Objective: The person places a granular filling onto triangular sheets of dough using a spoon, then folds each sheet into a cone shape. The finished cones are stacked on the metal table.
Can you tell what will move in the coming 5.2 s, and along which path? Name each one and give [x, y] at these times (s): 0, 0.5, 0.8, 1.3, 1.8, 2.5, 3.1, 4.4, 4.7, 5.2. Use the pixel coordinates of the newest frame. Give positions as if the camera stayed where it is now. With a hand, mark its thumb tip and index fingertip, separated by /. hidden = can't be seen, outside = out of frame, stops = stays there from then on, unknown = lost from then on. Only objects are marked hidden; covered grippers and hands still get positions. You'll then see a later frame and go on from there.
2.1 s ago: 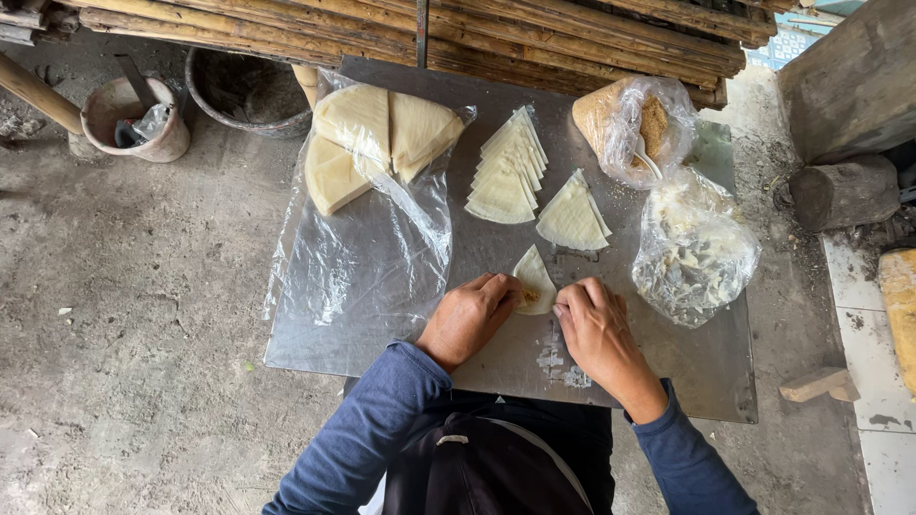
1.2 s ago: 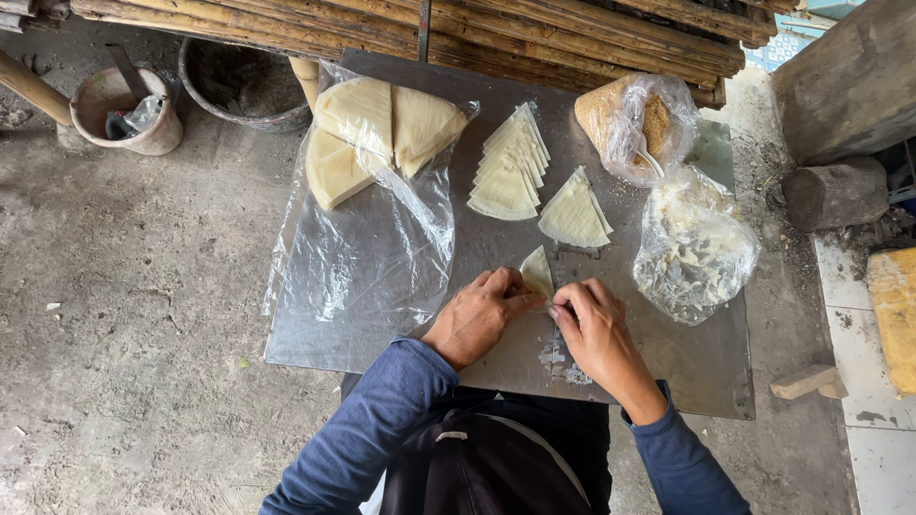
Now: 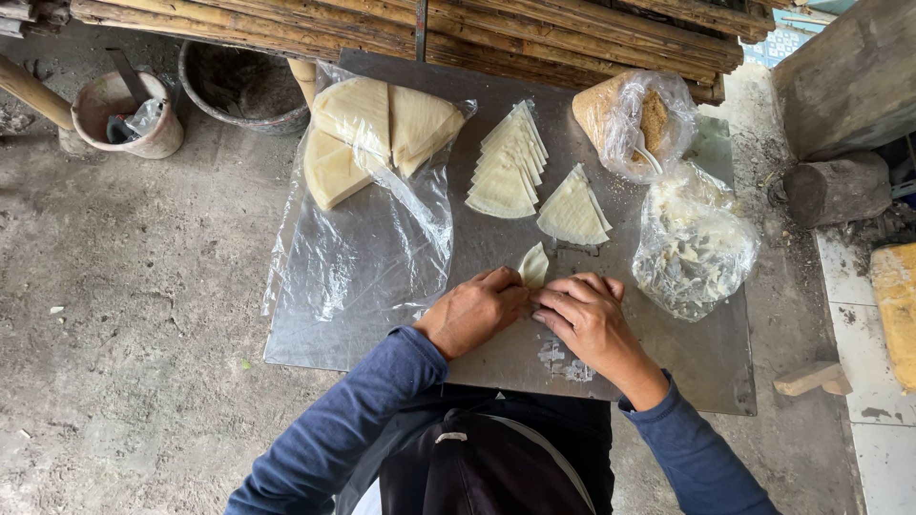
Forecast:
left hand: [521, 312]/[525, 293] [520, 317]/[527, 287] [529, 303]/[524, 285] [535, 292]/[531, 277] [525, 297]/[527, 281] [526, 283]/[521, 271] [528, 278]/[523, 267] [528, 279]/[532, 265] [519, 264]/[529, 248] [517, 260]/[528, 244]
right hand: [538, 316]/[537, 298] [538, 305]/[535, 290] [539, 310]/[537, 294] [549, 297]/[550, 288] [539, 301]/[539, 295] [535, 295]/[540, 282] [541, 292]/[544, 285] [538, 303]/[547, 269] [531, 297]/[550, 252] [539, 287]/[555, 241]

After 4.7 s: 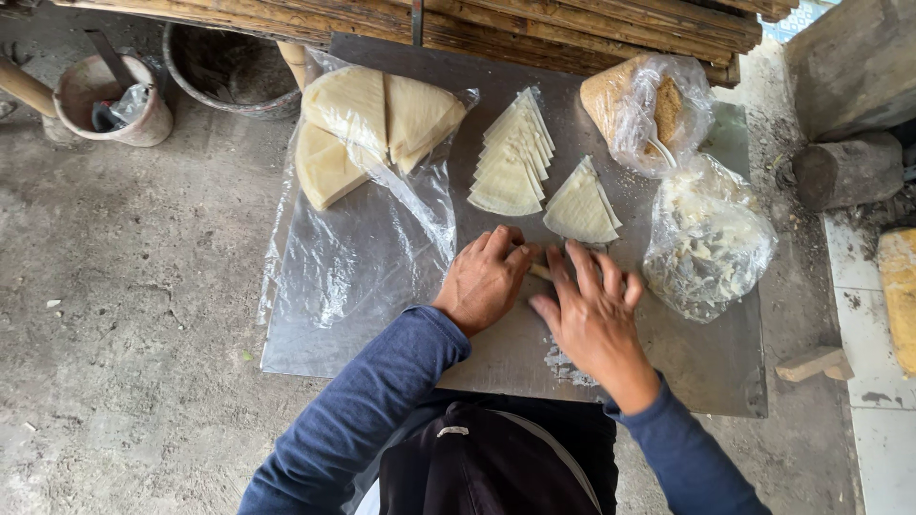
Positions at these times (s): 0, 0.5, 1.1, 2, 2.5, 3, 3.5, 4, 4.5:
triangular dough sheet: [581, 207] [581, 207] [581, 207] [581, 207] [581, 207] [581, 207] [577, 197] [628, 190] [554, 259]
left hand: [521, 266]/[532, 249] [519, 262]/[530, 246] [539, 284]/[544, 264] [511, 240]/[505, 228] [519, 249]/[514, 234] [521, 254]/[515, 241] [526, 261]/[526, 233] [525, 261]/[524, 235] [524, 263]/[525, 249]
right hand: [535, 300]/[554, 253] [542, 290]/[559, 241] [561, 286]/[567, 270] [523, 383]/[521, 377] [573, 464]/[565, 451] [574, 237]/[570, 224] [576, 240]/[571, 229] [653, 186]/[654, 192] [553, 292]/[553, 282]

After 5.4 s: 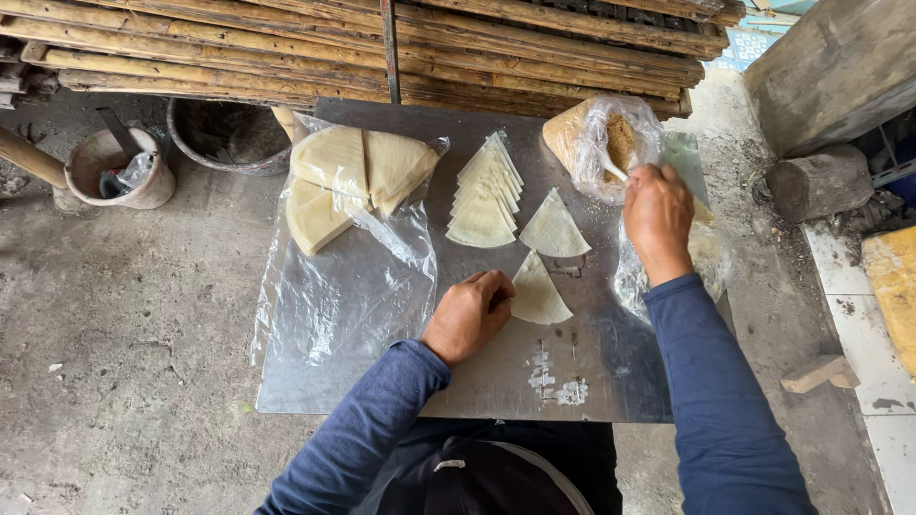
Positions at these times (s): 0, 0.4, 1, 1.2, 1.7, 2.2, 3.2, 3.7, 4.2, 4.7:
small white plastic spoon: [613, 167] [608, 164] [606, 165] [626, 151] [621, 149] [650, 168] [544, 302] [591, 260] [609, 171] [614, 173]
right hand: [629, 183]/[634, 184] [615, 178]/[626, 169] [624, 157]/[625, 165] [642, 154]/[641, 155] [640, 156]/[635, 159] [679, 182]/[677, 179] [578, 314]/[574, 305] [624, 270]/[621, 265] [616, 185]/[616, 168] [562, 321]/[553, 308]

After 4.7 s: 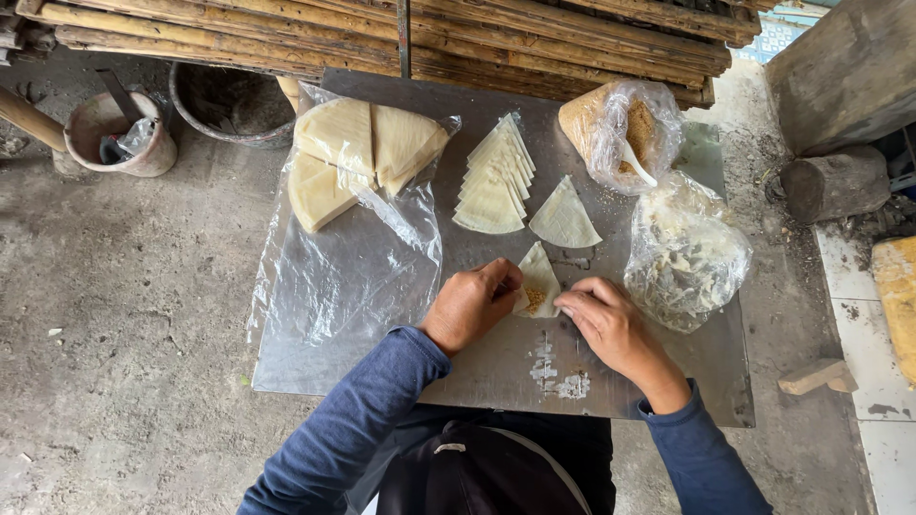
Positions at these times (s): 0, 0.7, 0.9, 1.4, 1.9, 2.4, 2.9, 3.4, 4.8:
triangular dough sheet: [537, 286] [538, 286] [534, 283] [533, 277] [534, 274] [535, 273] [535, 265] stops
left hand: [517, 295]/[512, 280] [518, 297]/[518, 282] [518, 299]/[519, 284] [520, 302]/[522, 291] [524, 317]/[527, 296] [520, 320]/[525, 291] [525, 283]/[521, 264] [525, 295]/[522, 278] [524, 268]/[521, 263]
right hand: [571, 314]/[562, 300] [570, 309]/[559, 298] [559, 307]/[544, 294] [540, 312]/[542, 300] [542, 313]/[537, 300] [543, 305]/[539, 289] [544, 287]/[544, 277] [538, 294]/[540, 287] [537, 289]/[538, 282]

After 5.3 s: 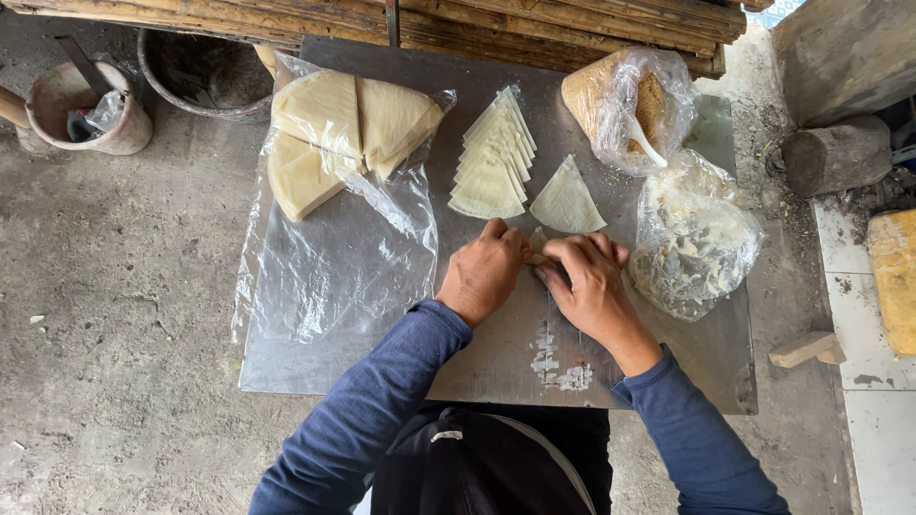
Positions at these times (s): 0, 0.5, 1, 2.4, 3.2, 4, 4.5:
triangular dough sheet: [535, 250] [537, 248] [535, 243] [523, 269] [526, 293] hidden hidden
left hand: [520, 254]/[517, 246] [521, 252]/[520, 244] [525, 250]/[517, 240] [465, 208]/[456, 202] [467, 211]/[455, 198] [478, 215]/[468, 209] [484, 220]/[477, 215]
right hand: [538, 269]/[546, 253] [541, 266]/[543, 248] [541, 258]/[543, 244] [506, 305]/[536, 251] [532, 305]/[538, 286] [507, 402]/[505, 395] [562, 301]/[561, 277]

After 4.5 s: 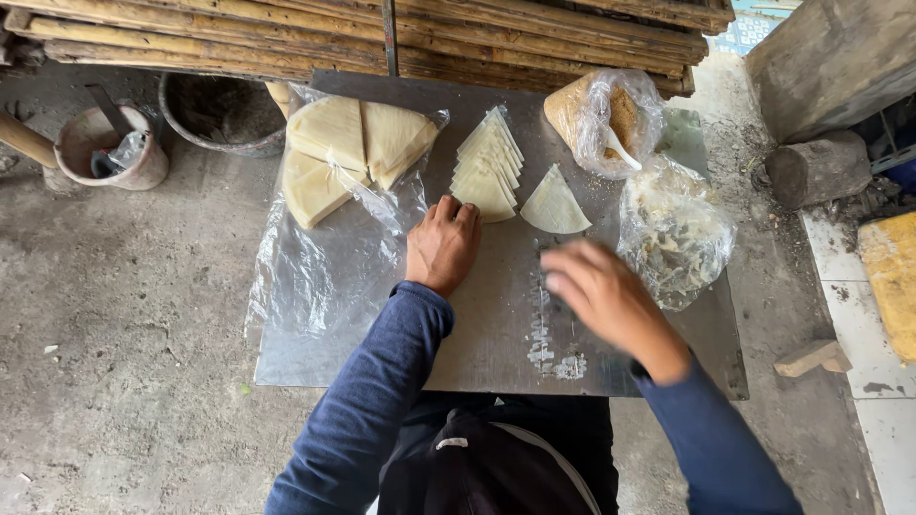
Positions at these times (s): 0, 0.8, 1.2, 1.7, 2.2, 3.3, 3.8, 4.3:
triangular dough sheet: [555, 205] [544, 194] [568, 206] [514, 267] [522, 280] [522, 281] [521, 278] [518, 275]
small white plastic spoon: [621, 150] [621, 150] [621, 150] [621, 150] [616, 151] [623, 151] [603, 216] [533, 277]
left hand: [477, 219]/[471, 216] [476, 222]/[467, 221] [500, 238]/[496, 235] [507, 272]/[490, 247] [497, 283]/[492, 258] [495, 283]/[493, 262] [493, 285]/[490, 262] [488, 286]/[483, 263]
right hand: [552, 287]/[549, 266] [545, 221]/[548, 219] [580, 205]/[582, 204] [512, 301]/[508, 285] [623, 165]/[637, 147] [646, 162]/[642, 164] [634, 235]/[626, 230] [569, 294]/[562, 280]

